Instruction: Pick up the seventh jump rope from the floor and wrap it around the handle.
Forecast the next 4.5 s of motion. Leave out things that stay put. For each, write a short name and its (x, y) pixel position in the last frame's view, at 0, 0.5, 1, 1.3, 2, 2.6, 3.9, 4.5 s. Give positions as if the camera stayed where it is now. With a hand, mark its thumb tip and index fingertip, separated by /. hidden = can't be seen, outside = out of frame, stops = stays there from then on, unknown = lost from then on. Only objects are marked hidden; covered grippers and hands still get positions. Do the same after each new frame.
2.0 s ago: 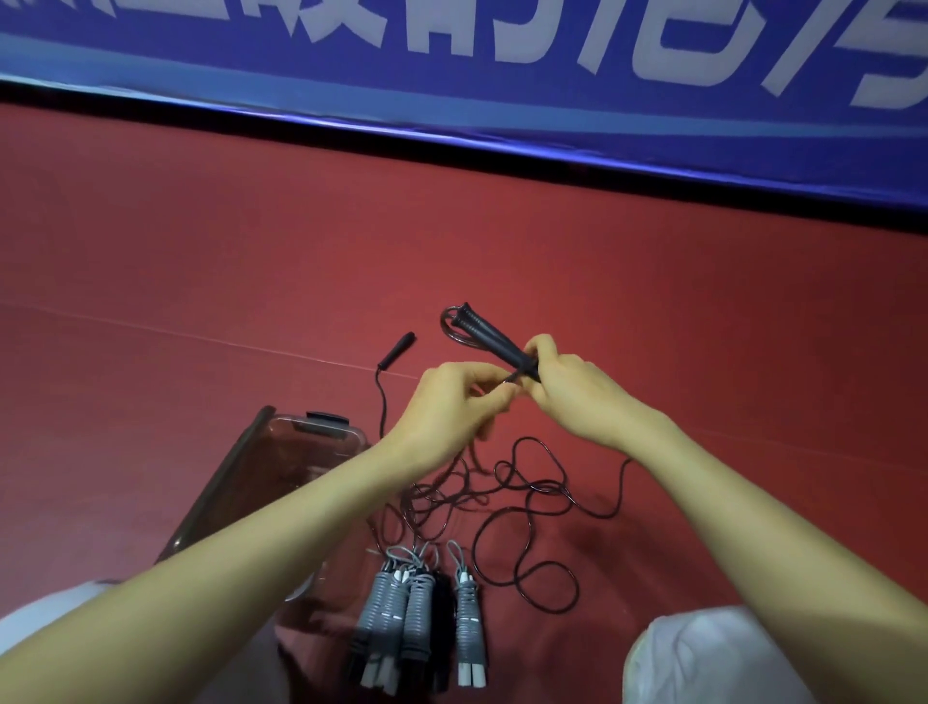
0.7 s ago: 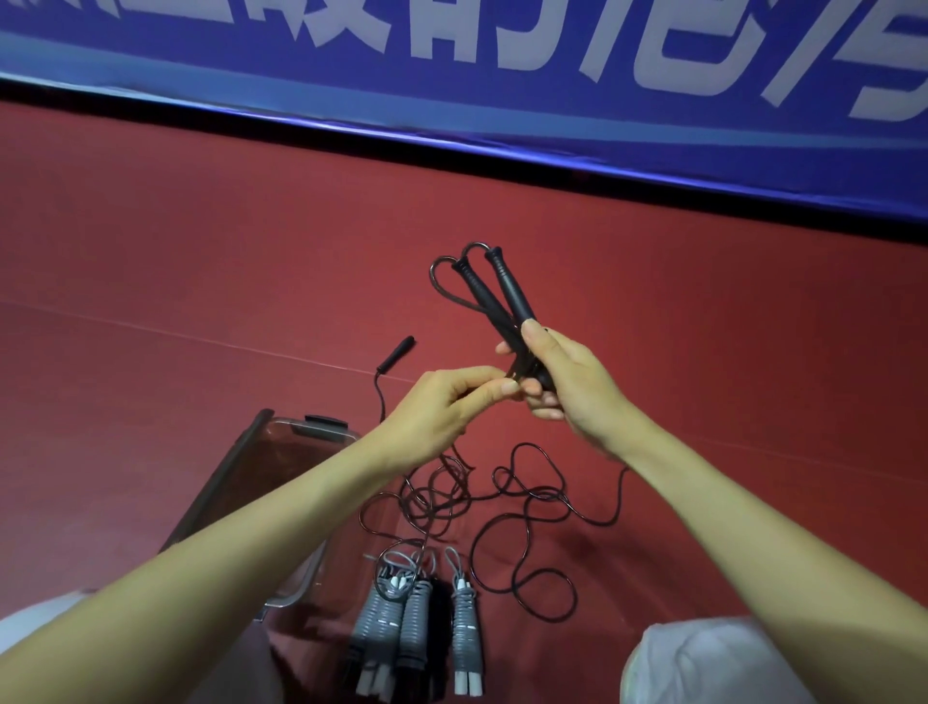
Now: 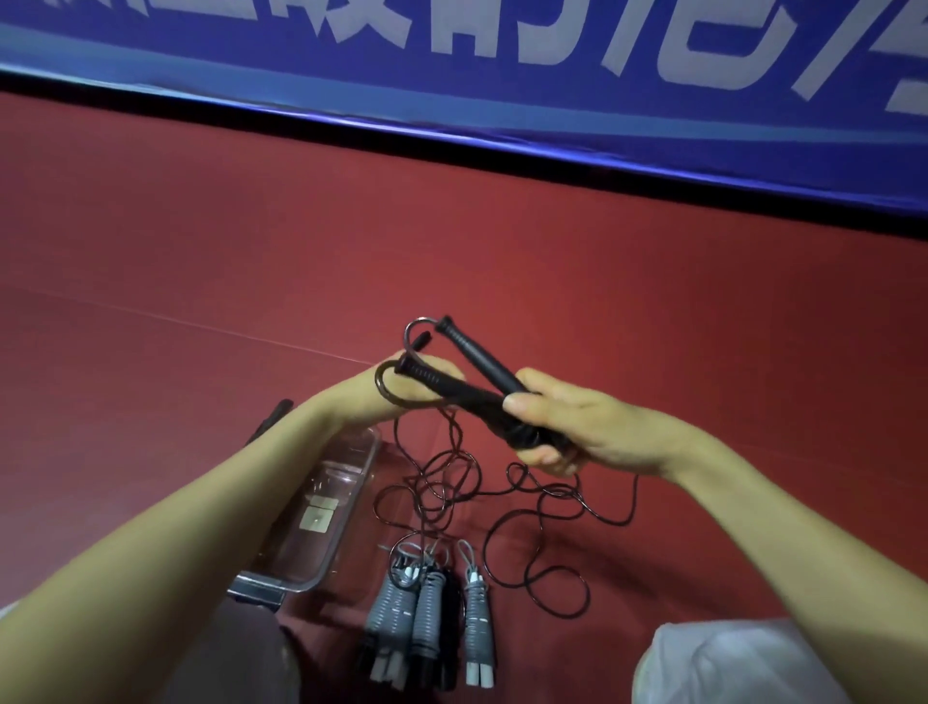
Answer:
black jump rope: (492, 406) (526, 401) (533, 350) (538, 339) (525, 327) (514, 317) (504, 324) (542, 304)
left hand: (475, 400)/(473, 396) (514, 390)/(490, 393) (499, 377)/(495, 378) (535, 366)/(515, 387) (515, 351)/(529, 338) (512, 347)/(528, 339) (491, 309)/(512, 316) (479, 357)/(489, 381)
right hand: (501, 403)/(512, 416) (515, 418)/(531, 339) (526, 367)/(549, 309) (530, 359)/(548, 311) (503, 354)/(517, 334) (510, 325)/(527, 346) (511, 325)/(502, 312) (557, 292)/(543, 289)

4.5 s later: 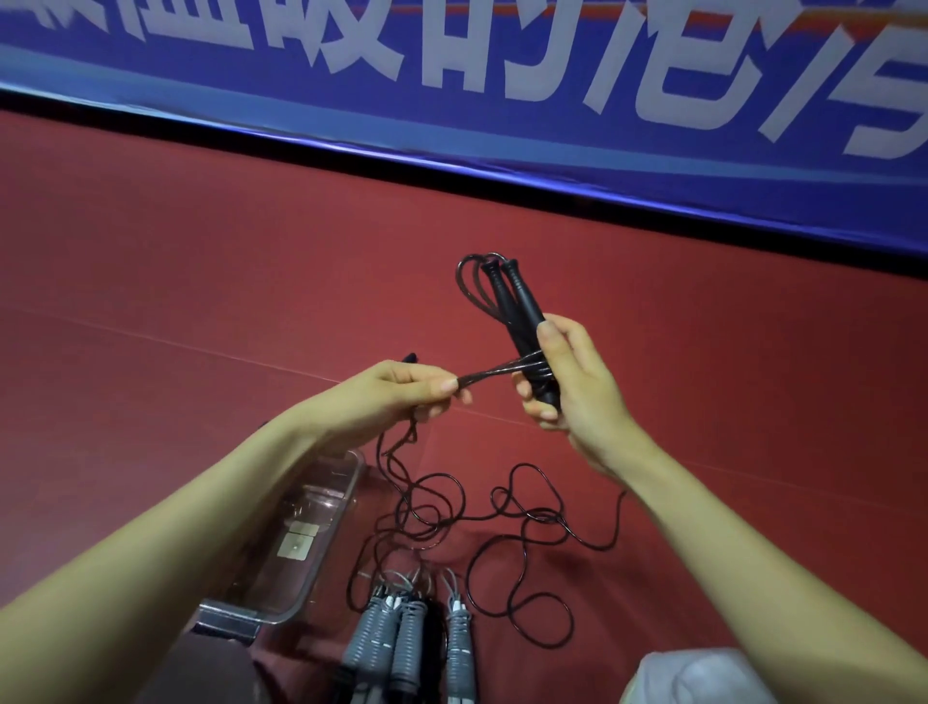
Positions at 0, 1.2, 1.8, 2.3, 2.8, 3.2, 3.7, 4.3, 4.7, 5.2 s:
black jump rope: (525, 332) (483, 444) (508, 390) (519, 364) (496, 370) (539, 338) (470, 430) (522, 366) (516, 361) (523, 356)
left hand: (464, 383)/(474, 406) (480, 422)/(462, 417) (489, 401)/(487, 408) (499, 381)/(504, 391) (505, 393)/(494, 375) (467, 367)/(471, 398) (444, 409)/(430, 397) (495, 401)/(518, 427) (469, 361)/(469, 354) (488, 378)/(489, 385)
right hand: (539, 321)/(526, 317) (462, 462)/(472, 405) (491, 404)/(507, 333) (504, 377)/(526, 322) (496, 352)/(509, 341) (550, 320)/(549, 327) (476, 421)/(478, 411) (521, 378)/(521, 335) (504, 367)/(520, 308) (494, 374)/(538, 315)

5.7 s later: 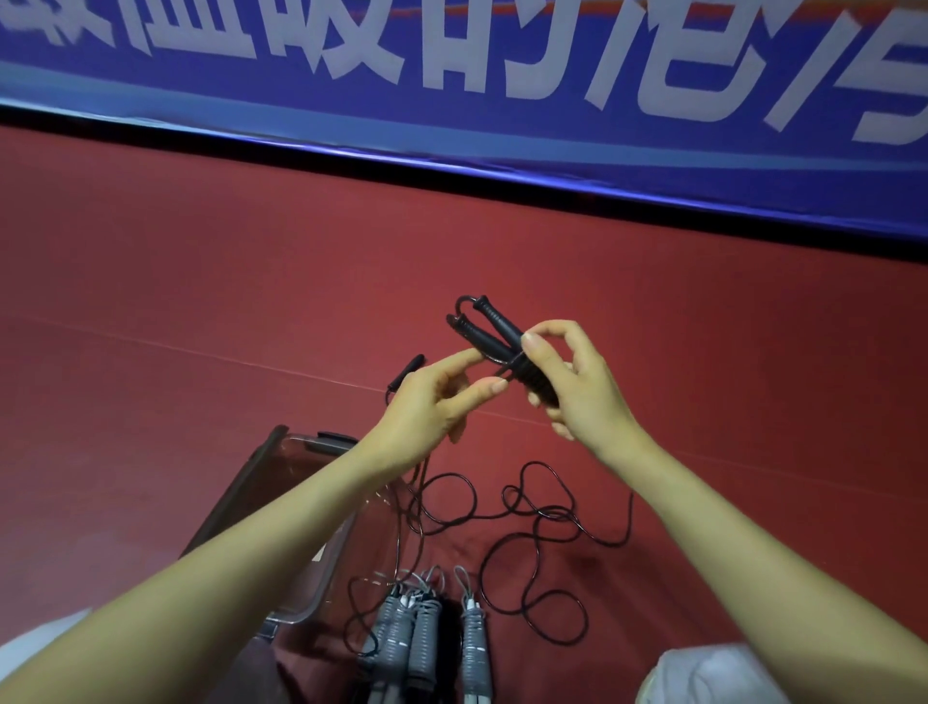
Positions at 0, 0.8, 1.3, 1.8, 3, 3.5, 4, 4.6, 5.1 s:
black jump rope: (523, 364) (546, 352) (533, 358) (521, 413) (524, 364) (517, 382) (541, 368) (489, 471) (534, 374)
left hand: (504, 378)/(514, 355) (478, 417)/(469, 415) (476, 378)/(486, 387) (501, 390)/(484, 417) (490, 378)/(491, 406) (505, 397)/(512, 370) (479, 392)/(494, 418) (464, 443)/(452, 421) (509, 394)/(525, 417)
right hand: (525, 337)/(523, 341) (547, 325)/(537, 329) (544, 328)/(508, 348) (505, 418)/(507, 377) (500, 375)/(505, 347) (513, 357)/(516, 375) (543, 322)/(539, 345) (457, 484)/(481, 466) (511, 378)/(520, 331)

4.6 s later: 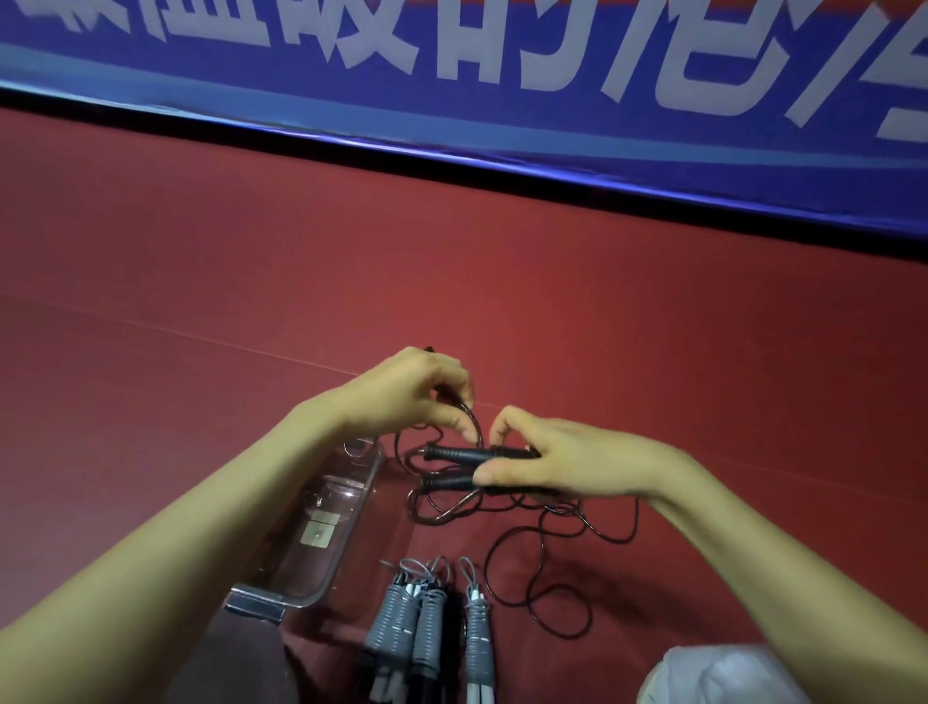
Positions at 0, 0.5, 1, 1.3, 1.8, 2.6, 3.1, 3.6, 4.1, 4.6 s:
black jump rope: (500, 462) (548, 366) (549, 360) (538, 372) (548, 369) (522, 426) (556, 360) (529, 379) (539, 357) (554, 371)
left hand: (476, 433)/(464, 412) (522, 386)/(538, 409) (523, 355)/(523, 359) (506, 391)/(499, 389) (498, 355)/(519, 417) (492, 395)/(479, 395) (520, 383)/(504, 385) (493, 357)/(484, 359) (506, 368)/(517, 348) (501, 365)/(497, 415)
right hand: (469, 473)/(492, 457) (524, 370)/(534, 323) (518, 357)/(554, 290) (497, 402)/(541, 338) (542, 322)/(540, 355) (490, 433)/(518, 403) (522, 365)/(561, 308) (504, 380)/(540, 335) (516, 360)/(550, 337) (546, 323)/(557, 368)

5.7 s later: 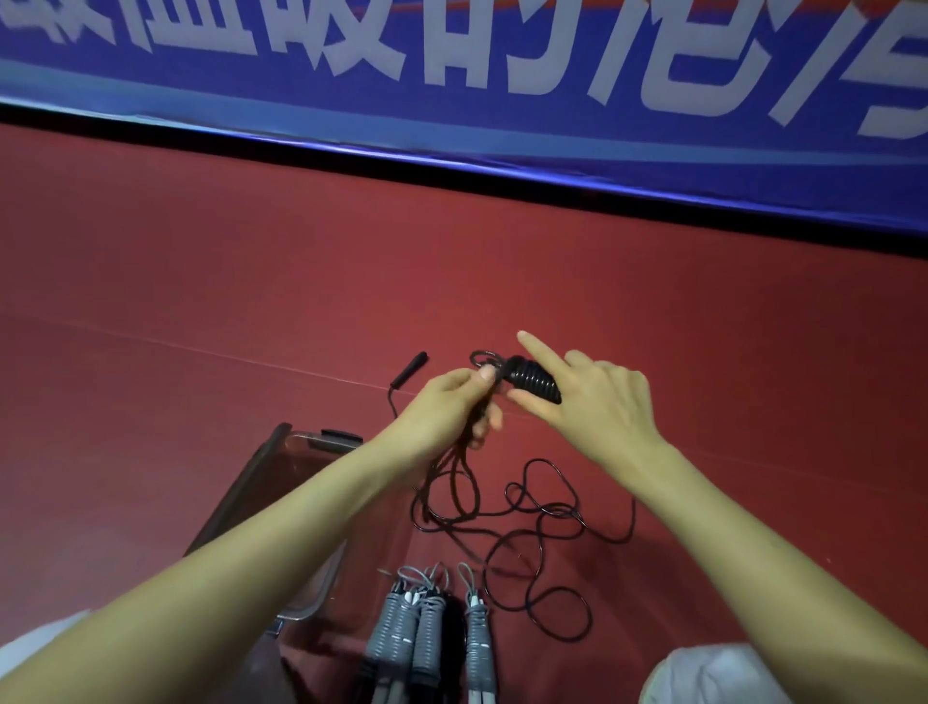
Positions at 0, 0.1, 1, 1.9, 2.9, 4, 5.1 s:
black jump rope: (538, 380) (543, 373) (580, 345) (540, 371) (574, 376) (552, 370) (553, 378)
left hand: (494, 372)/(507, 392) (500, 378)/(516, 388) (495, 383)/(485, 412) (497, 361)/(509, 374) (484, 370)/(486, 407) (514, 398)/(512, 401) (513, 414)/(521, 420)
right hand: (507, 390)/(519, 331) (514, 382)/(526, 330) (558, 345)/(567, 315) (513, 376)/(533, 312) (564, 314)/(546, 347) (523, 374)/(527, 310) (525, 382)/(530, 347)

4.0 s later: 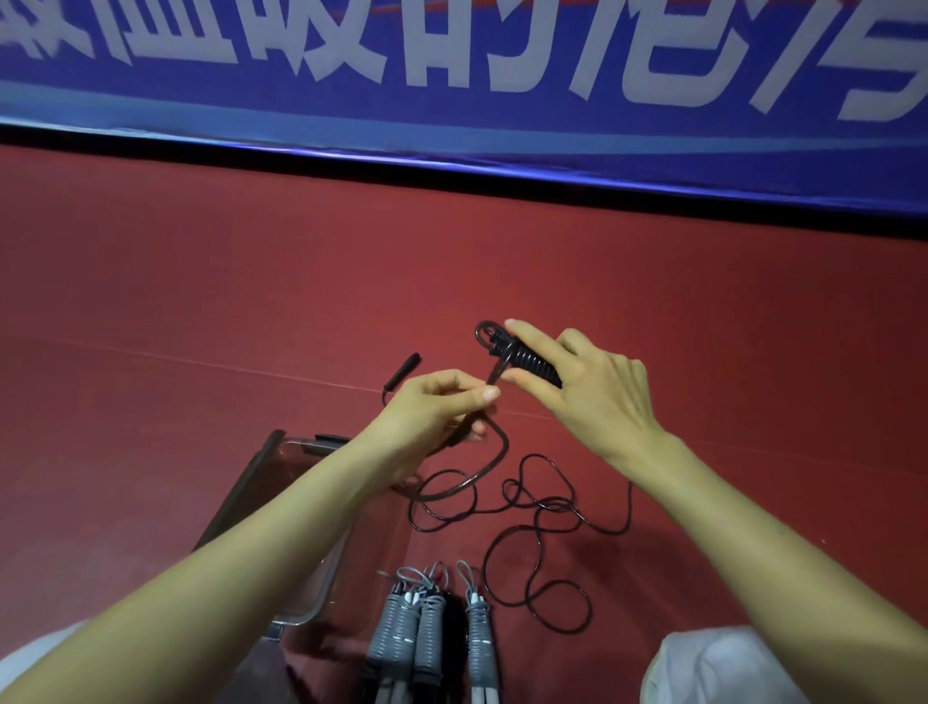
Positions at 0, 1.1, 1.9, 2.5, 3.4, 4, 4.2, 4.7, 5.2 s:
black jump rope: (535, 364) (537, 373) (530, 380) (542, 421) (547, 362) (552, 395) (515, 445) (525, 411) (537, 363)
left hand: (499, 394)/(496, 397) (499, 409)/(506, 415) (490, 382)/(484, 411) (479, 416)/(463, 425) (498, 395)/(488, 398) (486, 409)/(491, 437) (474, 463)/(476, 473) (499, 392)/(511, 401) (493, 375)/(485, 358)
right hand: (506, 370)/(507, 306) (509, 377)/(514, 343) (493, 366)/(522, 353) (501, 376)/(487, 422) (513, 357)/(548, 354) (513, 350)/(530, 384) (470, 471)/(520, 453) (482, 423)/(540, 390) (499, 360)/(543, 326)

